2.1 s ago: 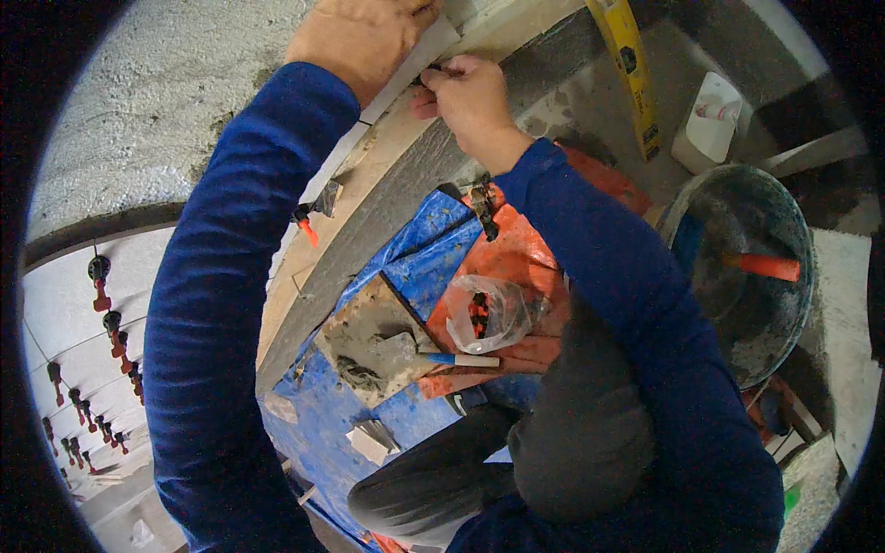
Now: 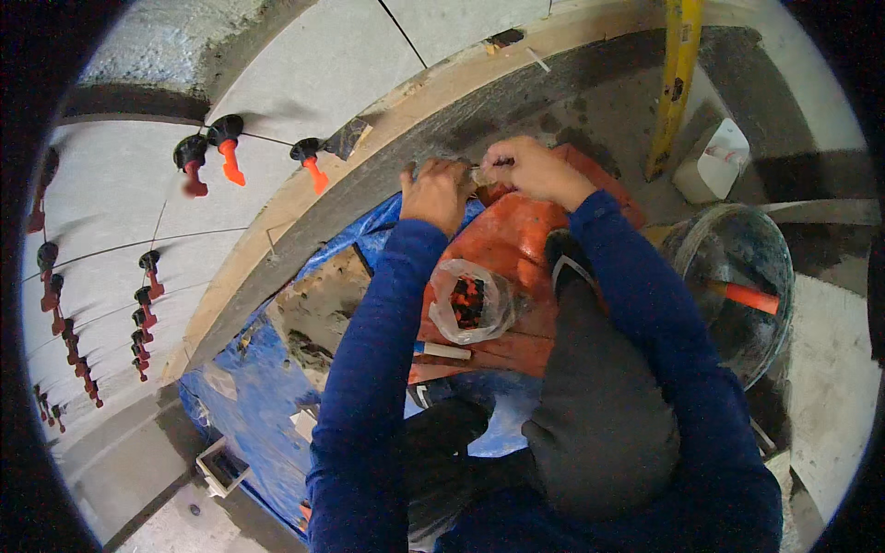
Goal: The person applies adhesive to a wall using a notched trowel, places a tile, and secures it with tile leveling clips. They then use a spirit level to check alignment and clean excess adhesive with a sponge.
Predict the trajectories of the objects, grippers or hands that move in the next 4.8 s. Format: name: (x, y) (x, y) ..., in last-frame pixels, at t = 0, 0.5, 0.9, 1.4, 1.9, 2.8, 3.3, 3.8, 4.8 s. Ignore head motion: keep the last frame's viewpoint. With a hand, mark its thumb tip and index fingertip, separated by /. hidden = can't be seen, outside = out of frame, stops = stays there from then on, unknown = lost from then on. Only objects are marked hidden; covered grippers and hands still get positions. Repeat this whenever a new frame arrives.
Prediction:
left hand: (472, 186)/(465, 163) (472, 165)/(470, 168) (461, 163)/(467, 167) (457, 177)/(443, 158) (478, 262)/(473, 254) outside outside outside outside
right hand: (487, 171)/(487, 169) (485, 169)/(492, 165) (478, 157)/(483, 157) (517, 137)/(520, 141) (693, 238)/(694, 237) (547, 37)/(542, 31) (519, 34)/(520, 30) (506, 33)/(531, 16) (502, 31)/(532, 15)

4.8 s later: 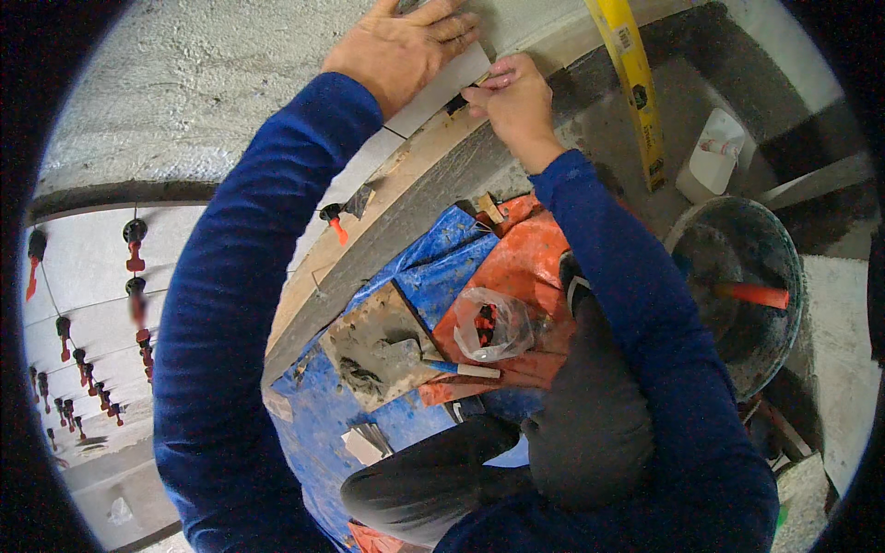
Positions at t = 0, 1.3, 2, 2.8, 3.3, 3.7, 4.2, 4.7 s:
left hand: (446, 56)/(477, 31) (388, 398)/(369, 371) (385, 402)/(365, 375) (378, 388)/(357, 363) (249, 443)/(262, 452) (255, 502)/(261, 487) (258, 531)/(253, 507) (257, 537)/(252, 512)
right hand: (467, 91)/(491, 69) (385, 104)/(355, 51) (385, 108)/(354, 49) (394, 70)/(376, 27) (398, 332)/(379, 335) (401, 354)/(386, 330) (443, 337)/(435, 312) (448, 361)/(446, 341)

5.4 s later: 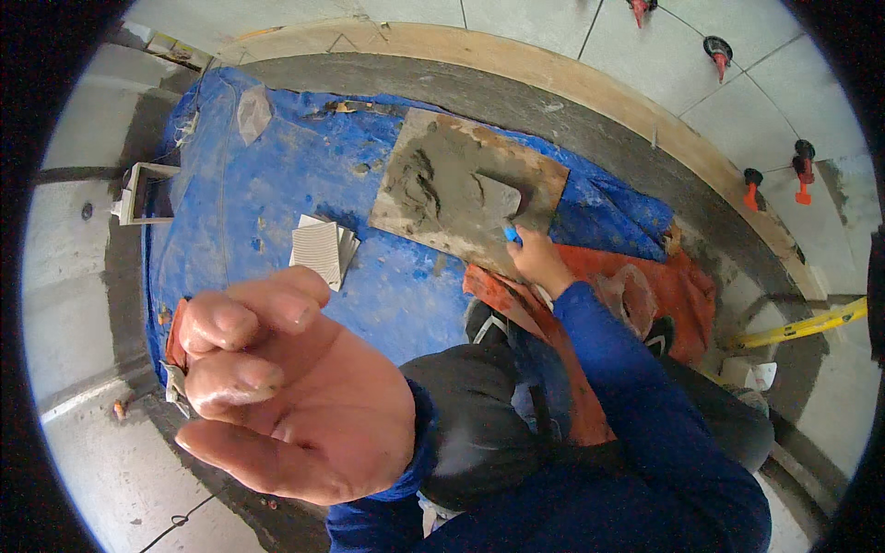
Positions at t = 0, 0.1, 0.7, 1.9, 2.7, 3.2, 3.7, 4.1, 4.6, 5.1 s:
pointed trowel with blue and white handle: (506, 221) (506, 221) (535, 237) (547, 238) (448, 232) (436, 201) (443, 232) (434, 228) (428, 249) (423, 258)
orange-handled trowel: (733, 468) (733, 468) (733, 468) (733, 468) (733, 468) (725, 456) (760, 329) (519, 238) (522, 217) (533, 204)
left hand: (192, 453)/(270, 371) (194, 453)/(268, 370) (196, 445)/(244, 371) (513, 236)/(479, 249) (433, 194)/(438, 226) (413, 169)/(427, 208) (448, 236)/(456, 243) (457, 253)/(461, 258) (430, 290)/(420, 266) (423, 310)/(418, 276)
right hand: (509, 245)/(516, 230) (518, 250)/(520, 227) (537, 256)/(542, 247) (533, 241)/(519, 240) (686, 401)/(688, 401) (717, 462)/(718, 460) (760, 364)/(765, 337) (536, 255)/(539, 234) (536, 245)/(538, 223) (544, 225)/(549, 214)

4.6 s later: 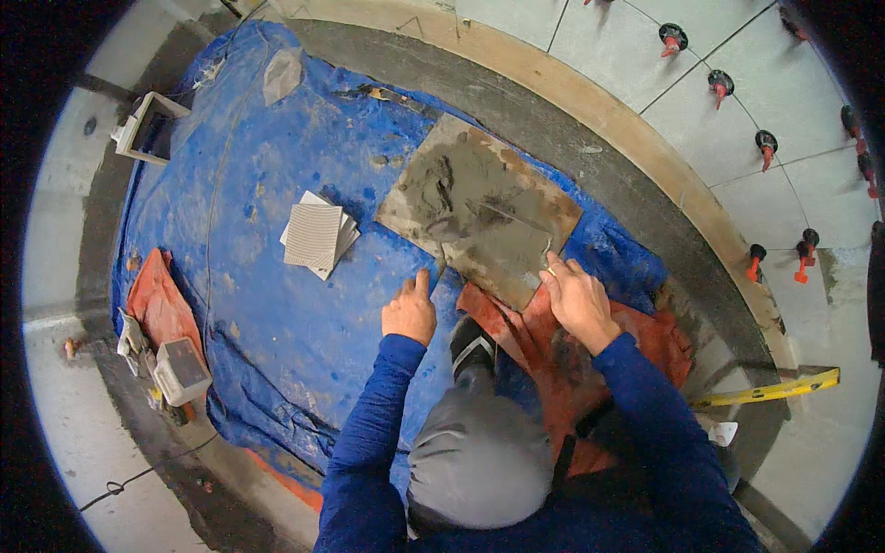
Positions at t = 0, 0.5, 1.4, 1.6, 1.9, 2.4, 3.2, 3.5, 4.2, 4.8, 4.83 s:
pointed trowel with blue and white handle: (441, 257) (432, 266) (535, 272) (544, 269) (547, 224) (548, 266) (748, 533) (670, 473) (670, 470) (733, 505) (744, 497)
orange-handled trowel: (542, 246) (550, 236) (601, 260) stops
left hand: (427, 300)/(423, 273) (415, 318)/(419, 282) (523, 296)/(534, 301) (493, 286)/(505, 285) (472, 291)/(486, 285) (436, 300)/(447, 293) (293, 294)/(307, 273) (180, 291)/(191, 239) outside (575, 334)/(738, 270) (515, 274)/(692, 201)
right hand: (548, 276)/(552, 255) (556, 259)/(561, 249) (532, 305)/(542, 284) (547, 293)/(554, 269) (547, 266)/(553, 229) (555, 299)/(557, 266) outside/(748, 544) (665, 490)/(666, 488) (662, 479)/(663, 477) (714, 533)/(726, 525) (725, 527)/(737, 517)

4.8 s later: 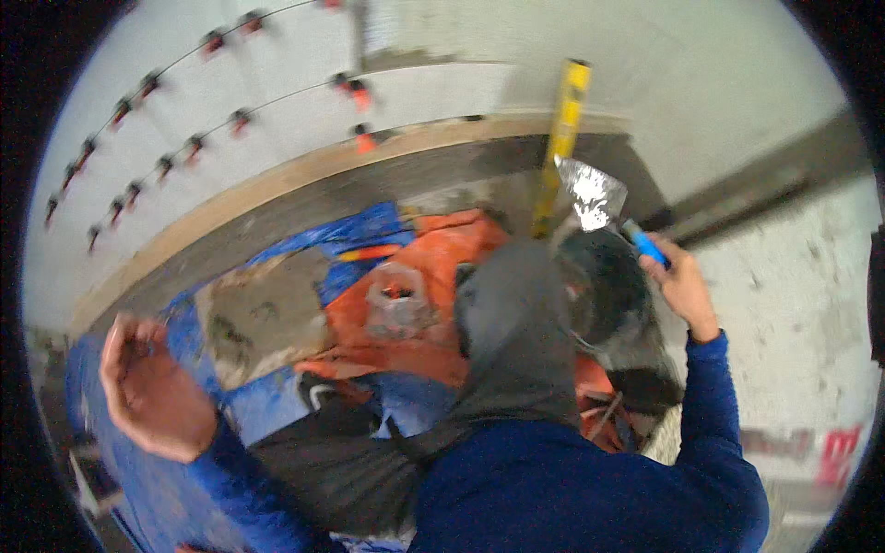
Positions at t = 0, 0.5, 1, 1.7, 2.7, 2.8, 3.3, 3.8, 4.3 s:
pointed trowel with blue and white handle: (624, 224) (308, 309) (313, 320) (280, 282) (547, 61) (548, 58) (573, 67) (558, 80) (574, 63)
left hand: (105, 377)/(112, 327) (90, 400)/(93, 362) (87, 418)/(84, 385) (97, 358)/(96, 338) (161, 273)/(167, 267) (163, 268)/(169, 264) (170, 264)/(177, 263) (184, 258)/(188, 257) (193, 251)/(198, 252)
right hand: (646, 260)/(649, 239) (327, 312)/(323, 303) (326, 328)/(327, 319) (322, 294)/(311, 281) (588, 85)/(573, 63) (592, 81)/(574, 61) (612, 89)/(593, 67) (592, 108)/(579, 85) (615, 81)/(597, 62)

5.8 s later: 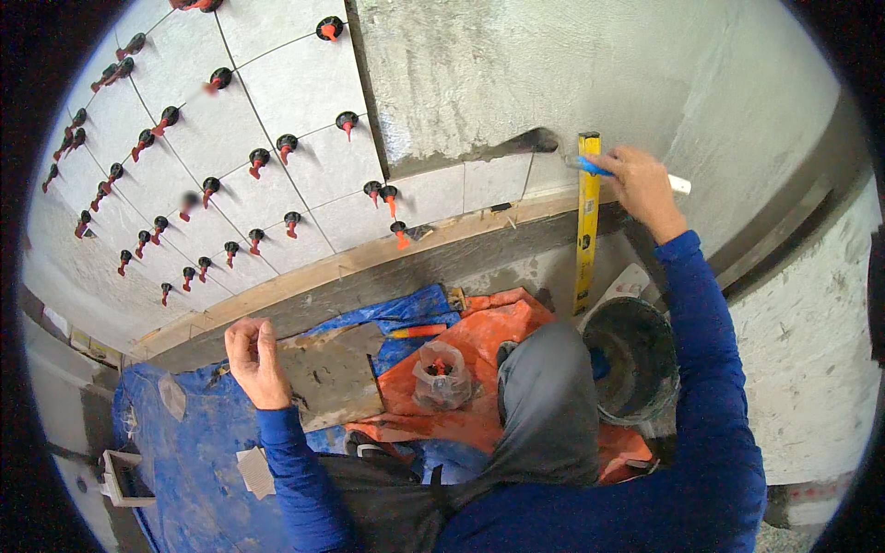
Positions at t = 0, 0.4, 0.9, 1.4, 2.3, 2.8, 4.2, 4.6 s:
pointed trowel with blue and white handle: (568, 158) (563, 159) (573, 147) (576, 145) (537, 142) (542, 134) (559, 153) (555, 159)
left hand: (266, 327)/(266, 329) (269, 328)/(268, 331) (273, 325)/(273, 327) (277, 323)/(275, 326) (287, 318)/(285, 322) stops
right hand: (609, 172)/(592, 155) (600, 177)/(587, 158) (616, 159)/(599, 145) (619, 161)/(601, 145) (585, 147)/(564, 134) (585, 139)/(562, 131) (595, 165)/(580, 147) (590, 177)/(577, 156)

